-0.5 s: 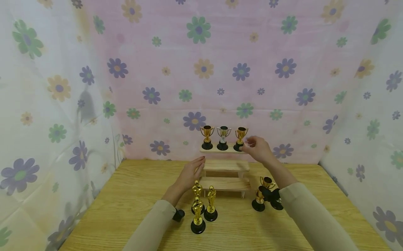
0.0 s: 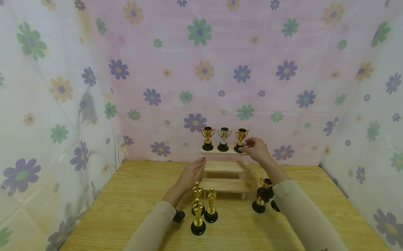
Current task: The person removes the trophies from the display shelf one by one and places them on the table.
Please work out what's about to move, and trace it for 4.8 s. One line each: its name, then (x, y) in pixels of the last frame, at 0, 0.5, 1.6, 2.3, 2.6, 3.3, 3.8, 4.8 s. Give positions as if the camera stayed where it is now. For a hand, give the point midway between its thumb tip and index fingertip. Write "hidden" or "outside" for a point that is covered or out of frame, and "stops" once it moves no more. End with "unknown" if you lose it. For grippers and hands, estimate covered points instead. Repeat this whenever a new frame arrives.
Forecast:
bronze cup trophy: (241, 140) (241, 140) (243, 142) (243, 147) (244, 150) (241, 160) (239, 168) (231, 182)
right hand: (238, 145) (236, 145) (238, 148) (238, 154) (238, 157) (235, 168) (232, 175) (225, 190)

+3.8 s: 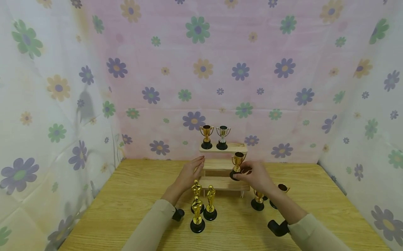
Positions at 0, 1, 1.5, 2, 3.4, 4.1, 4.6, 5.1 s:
bronze cup trophy: (237, 166) (230, 180) (227, 188) (224, 195) (224, 201) stops
right hand: (231, 173) (224, 188) (221, 195) (219, 202) (222, 206) (232, 200) (235, 174) (231, 153)

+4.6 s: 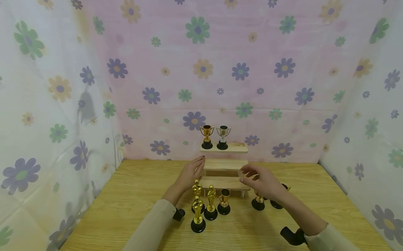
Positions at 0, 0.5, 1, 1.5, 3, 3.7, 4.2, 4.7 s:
silver cup trophy: (223, 137) (223, 137) (223, 137) (223, 137) (224, 139) (234, 142) (238, 149) (241, 158)
right hand: (235, 174) (231, 153) (226, 146) (221, 143) (218, 145) (228, 149) (231, 155) (233, 165)

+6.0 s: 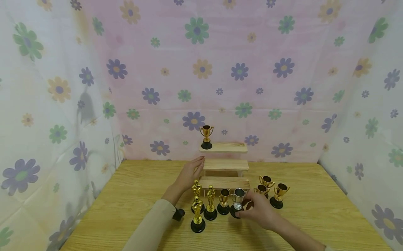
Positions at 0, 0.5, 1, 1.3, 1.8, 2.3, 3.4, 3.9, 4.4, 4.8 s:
silver cup trophy: (238, 203) (232, 213) (229, 218) stops
right hand: (233, 210) (228, 220) (224, 226) (224, 225) (229, 222) (243, 215) (241, 167) (229, 149) (214, 142) (207, 143)

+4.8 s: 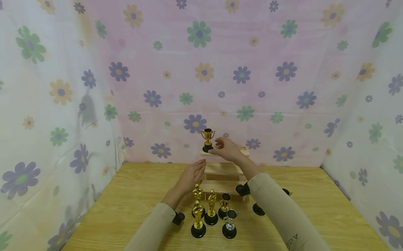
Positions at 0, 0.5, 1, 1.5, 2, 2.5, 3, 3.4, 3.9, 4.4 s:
gold cup trophy: (208, 140) (208, 141) (208, 141) (210, 140) (222, 146) (231, 155) (240, 169) (245, 183) (245, 196) (244, 212)
right hand: (208, 146) (204, 146) (203, 145) (206, 145) (215, 152) (225, 163) (234, 178) (238, 192) (240, 204) (240, 220)

